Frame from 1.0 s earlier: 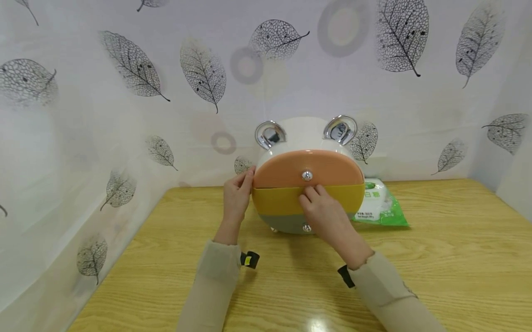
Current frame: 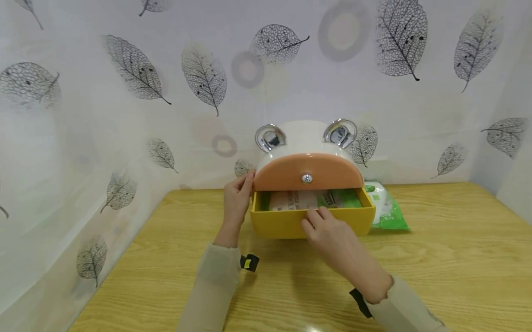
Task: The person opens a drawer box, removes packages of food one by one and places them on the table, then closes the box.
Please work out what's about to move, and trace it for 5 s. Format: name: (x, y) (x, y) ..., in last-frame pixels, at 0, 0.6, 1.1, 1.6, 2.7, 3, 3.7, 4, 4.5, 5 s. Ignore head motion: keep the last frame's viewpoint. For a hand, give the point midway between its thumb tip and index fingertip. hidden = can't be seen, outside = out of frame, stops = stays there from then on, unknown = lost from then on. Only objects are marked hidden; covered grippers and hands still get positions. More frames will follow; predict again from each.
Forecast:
yellow drawer: (313, 217) (316, 224) (316, 232) (317, 238) stops
right hand: (308, 226) (311, 239) (309, 250) (312, 259) (318, 260) (322, 243) (314, 233) stops

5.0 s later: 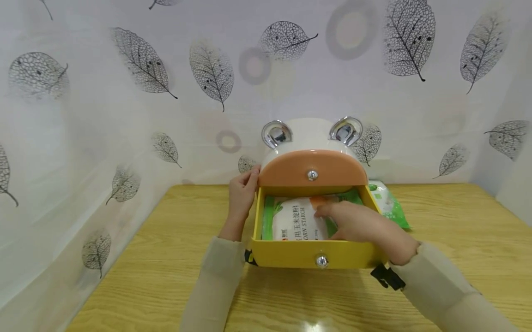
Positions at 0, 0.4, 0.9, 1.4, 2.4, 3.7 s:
green and white corn starch bag: (312, 220) (314, 219) (313, 219) (314, 218) (311, 214) (306, 205)
right hand: (317, 232) (317, 233) (318, 231) (326, 237) (333, 215) (362, 192)

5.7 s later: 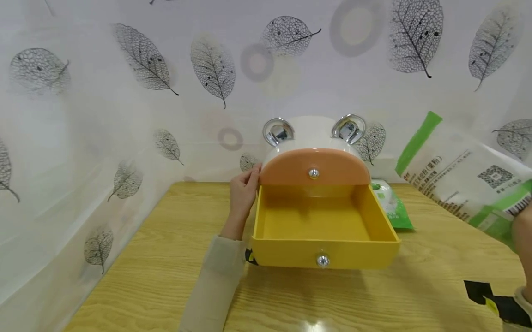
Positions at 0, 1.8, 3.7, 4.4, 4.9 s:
green and white corn starch bag: hidden (416, 209) (423, 203) (425, 204) (427, 204)

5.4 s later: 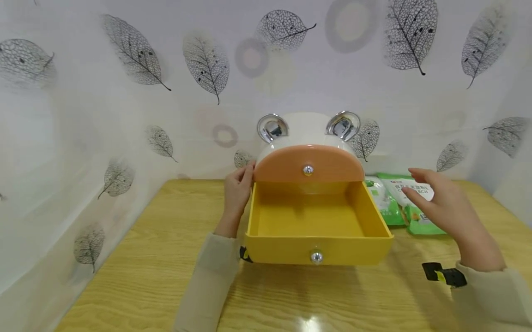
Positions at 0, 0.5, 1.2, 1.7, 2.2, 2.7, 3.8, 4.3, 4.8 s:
yellow drawer: (316, 229) (316, 229) (316, 229) (316, 229) (316, 229) (317, 229) (312, 211) (310, 204) (309, 200)
right hand: (407, 180) (401, 171) (372, 221) (327, 261) (315, 269) (312, 271) (306, 234) (306, 224) (305, 219)

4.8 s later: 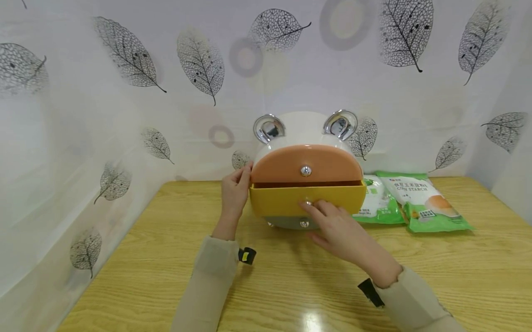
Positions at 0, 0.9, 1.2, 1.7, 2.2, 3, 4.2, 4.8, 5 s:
gray-green drawer: (303, 222) (303, 222) (303, 222) (303, 222) (302, 218) (305, 227) (311, 244) (312, 250) (312, 251)
right hand: (303, 220) (301, 218) (301, 223) (301, 236) (300, 233) (304, 245) (312, 283) (317, 298) (316, 299)

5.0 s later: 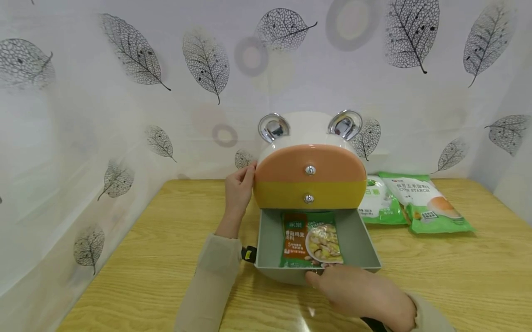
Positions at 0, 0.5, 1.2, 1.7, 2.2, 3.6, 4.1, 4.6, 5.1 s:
green and orange seasoning packet: (311, 241) (311, 241) (311, 241) (311, 241) (308, 242) (315, 220) (376, 219) (422, 219) (410, 226)
right hand: (320, 298) (320, 294) (314, 256) (318, 259) (319, 266) (338, 212) (414, 205) (458, 208) (434, 215)

